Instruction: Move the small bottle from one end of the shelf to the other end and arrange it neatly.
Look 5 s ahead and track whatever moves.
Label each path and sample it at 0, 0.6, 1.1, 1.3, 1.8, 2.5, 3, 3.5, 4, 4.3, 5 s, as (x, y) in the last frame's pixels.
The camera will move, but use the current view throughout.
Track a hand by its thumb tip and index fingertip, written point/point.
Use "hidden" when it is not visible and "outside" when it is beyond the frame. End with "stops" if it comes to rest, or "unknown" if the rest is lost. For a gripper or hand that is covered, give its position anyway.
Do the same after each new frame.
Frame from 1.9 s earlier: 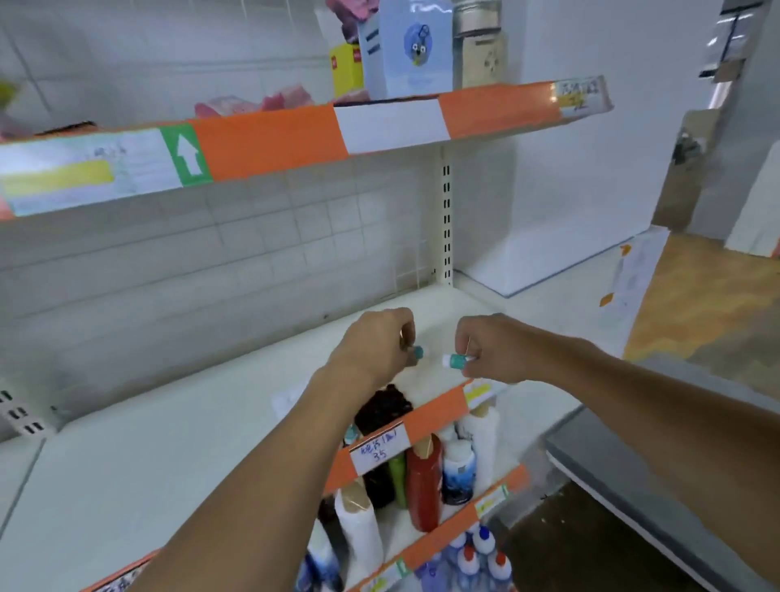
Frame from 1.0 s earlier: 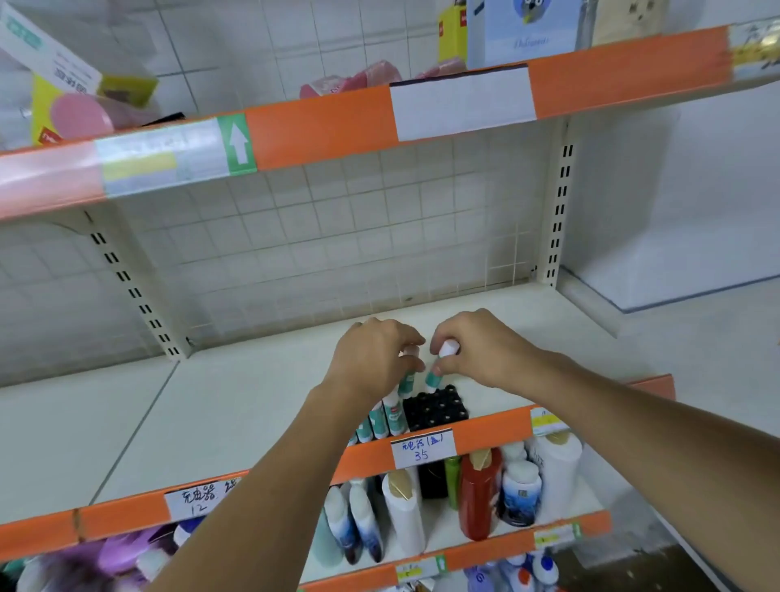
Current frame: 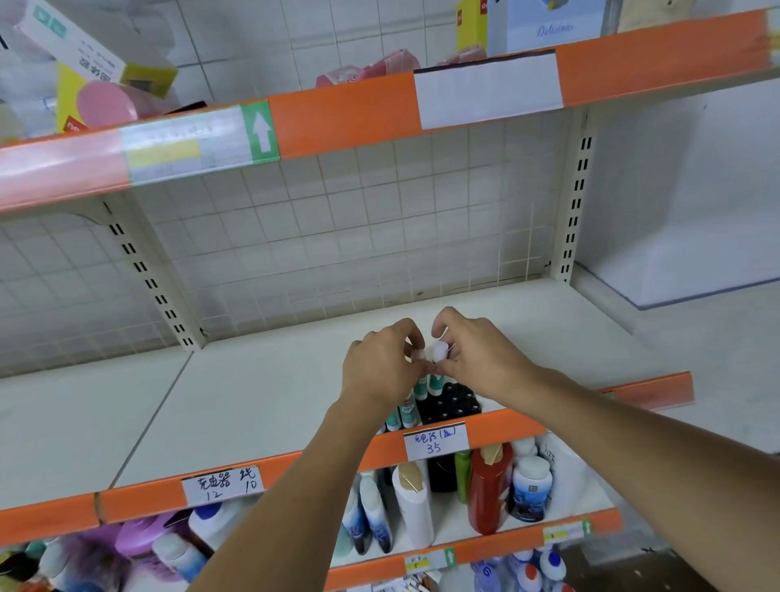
left hand: (433, 360)/(419, 346) (426, 355)/(418, 342) (426, 359)/(416, 348) (418, 357)/(416, 346) (427, 353)/(420, 333) (181, 479)/(144, 499) outside outside outside outside outside
right hand: (440, 360)/(436, 336) (441, 357)/(435, 357) (430, 360)/(426, 361) (437, 363)/(429, 362) (433, 359)/(419, 333) (243, 528)/(256, 461) outside outside outside outside outside

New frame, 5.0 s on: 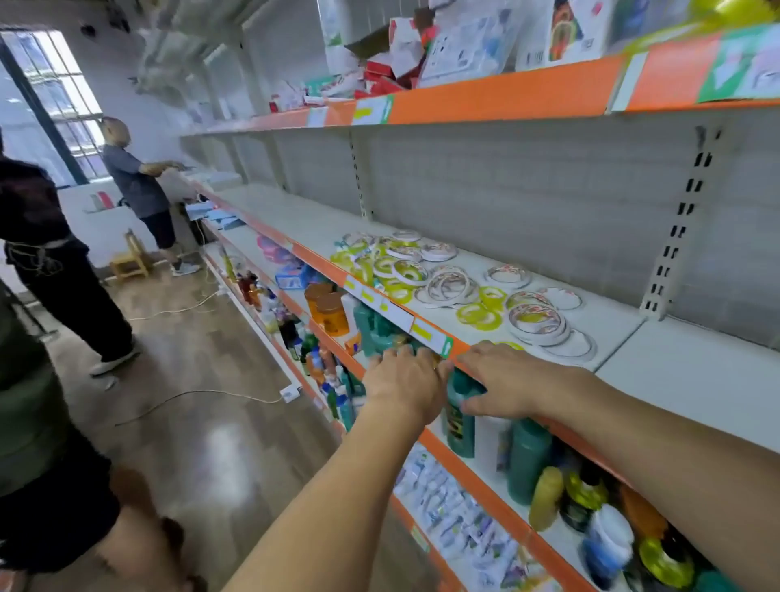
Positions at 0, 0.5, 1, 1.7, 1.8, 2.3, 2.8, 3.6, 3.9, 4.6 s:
small white and teal glue stick: hidden hidden (359, 237) (365, 242) (365, 242) (369, 245) (373, 247) (384, 230) (389, 223) (433, 242)
left hand: (447, 357)/(417, 358) (389, 292)/(374, 297) (369, 246)/(362, 252) (369, 255)/(368, 242) (368, 255)/(368, 240) (367, 251)/(368, 248) (373, 254)/(375, 250) (370, 244)/(380, 235) (388, 231)/(398, 218) (427, 246)/(443, 239)
right hand: (459, 406)/(457, 365) (393, 313)/(404, 295) (418, 262)/(421, 249) (423, 265)/(417, 266) (422, 261)/(420, 271) (415, 260)/(421, 255) (411, 268)/(417, 264) (418, 242)/(421, 241) (417, 248)/(430, 245) (453, 250)/(458, 244)

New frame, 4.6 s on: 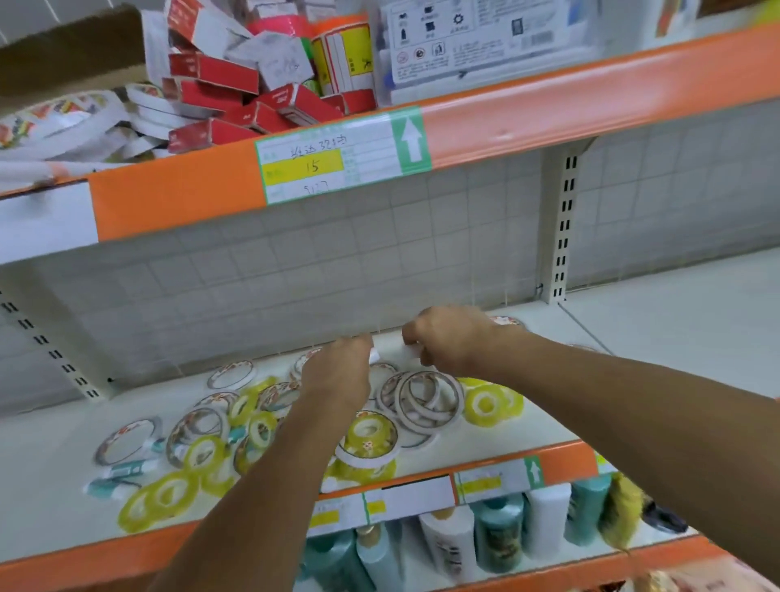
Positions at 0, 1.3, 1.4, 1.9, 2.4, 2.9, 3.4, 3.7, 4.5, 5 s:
small white and teal glue stick: (373, 355) (774, 347) outside hidden hidden hidden hidden hidden outside outside
left hand: (354, 366)/(366, 343) (733, 340)/(762, 329) outside outside outside outside outside outside outside outside
right hand: (420, 347)/(408, 336) outside outside outside outside outside outside outside outside outside

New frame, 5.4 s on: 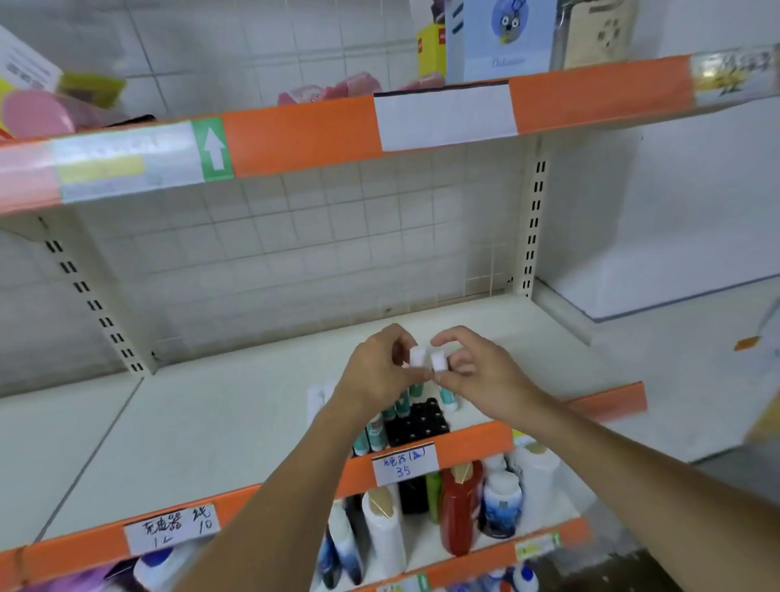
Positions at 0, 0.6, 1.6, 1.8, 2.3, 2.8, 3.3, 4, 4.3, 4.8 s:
small white and teal glue stick: (417, 371) (415, 385) (413, 391) (414, 398) (423, 387) (392, 402) hidden hidden hidden hidden
small white and teal glue stick: (444, 378) (433, 381) (428, 385) (428, 387) (432, 384) (406, 398) hidden hidden hidden hidden
left hand: (432, 373)/(414, 355) (418, 367)/(410, 358) (419, 368)/(415, 365) (417, 371)/(414, 368) (411, 375)/(412, 360) (376, 382)/(368, 350) (141, 515)/(90, 533) outside outside outside
right hand: (434, 373)/(432, 347) (429, 376)/(436, 357) (428, 386)/(429, 366) (427, 384)/(429, 365) (434, 395)/(424, 362) (406, 385)/(389, 339) (184, 528)/(174, 477) outside outside outside

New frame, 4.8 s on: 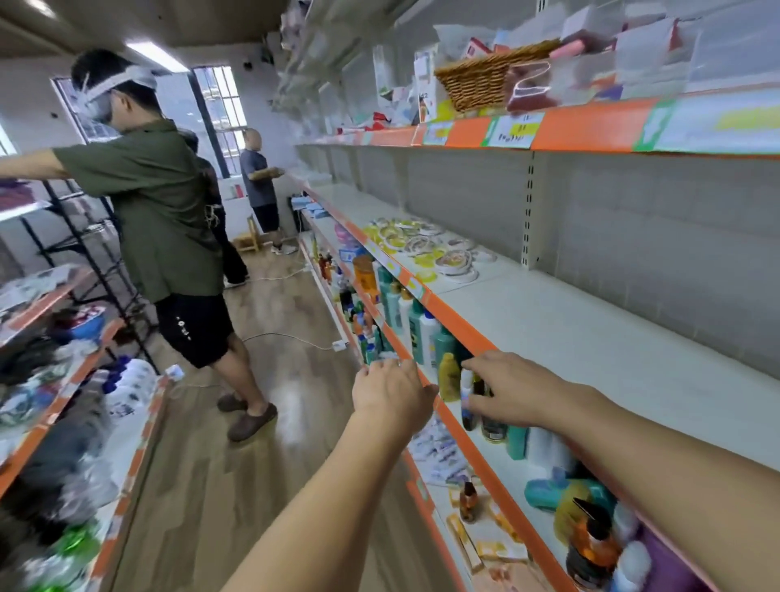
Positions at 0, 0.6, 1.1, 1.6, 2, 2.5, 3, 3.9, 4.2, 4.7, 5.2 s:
small white and teal glue stick: hidden hidden hidden hidden hidden hidden hidden (375, 221) (374, 213) (380, 212) (392, 214)
small white and teal glue stick: hidden hidden hidden hidden hidden hidden hidden (389, 222) (391, 216) (392, 205) (396, 222)
left hand: (435, 381)/(408, 368) (389, 302)/(373, 301) (358, 256)/(348, 253) (369, 235)/(363, 235) (376, 222)/(371, 223) (372, 216)/(374, 216) (376, 224)/(382, 220) (375, 221)/(378, 215) (373, 211)/(379, 208) (379, 211)/(385, 206) (391, 213)/(398, 210)
right hand: (459, 400)/(465, 377) (395, 314)/(403, 299) (362, 266)/(372, 257) (375, 238)/(383, 233) (380, 222)/(388, 220) (388, 219)/(390, 221) (386, 221)/(393, 223) (389, 220)/(394, 219) (388, 221)/(393, 204) (390, 207)/(396, 197) (396, 223)/(400, 217)

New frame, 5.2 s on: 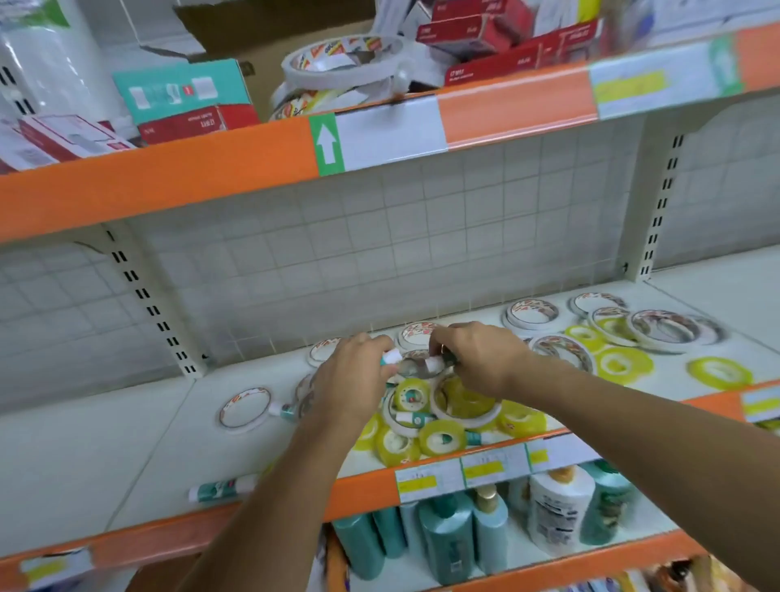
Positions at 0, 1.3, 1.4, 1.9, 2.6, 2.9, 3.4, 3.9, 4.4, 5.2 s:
small white and teal glue stick: (390, 358) (770, 341) outside outside hidden hidden hidden outside outside outside
small white and teal glue stick: (439, 363) outside outside outside outside outside outside outside outside outside
left hand: (396, 357)/(393, 341) (774, 336)/(765, 325) outside outside outside outside outside outside outside outside
right hand: (459, 363)/(435, 347) outside outside outside outside outside outside outside outside outside

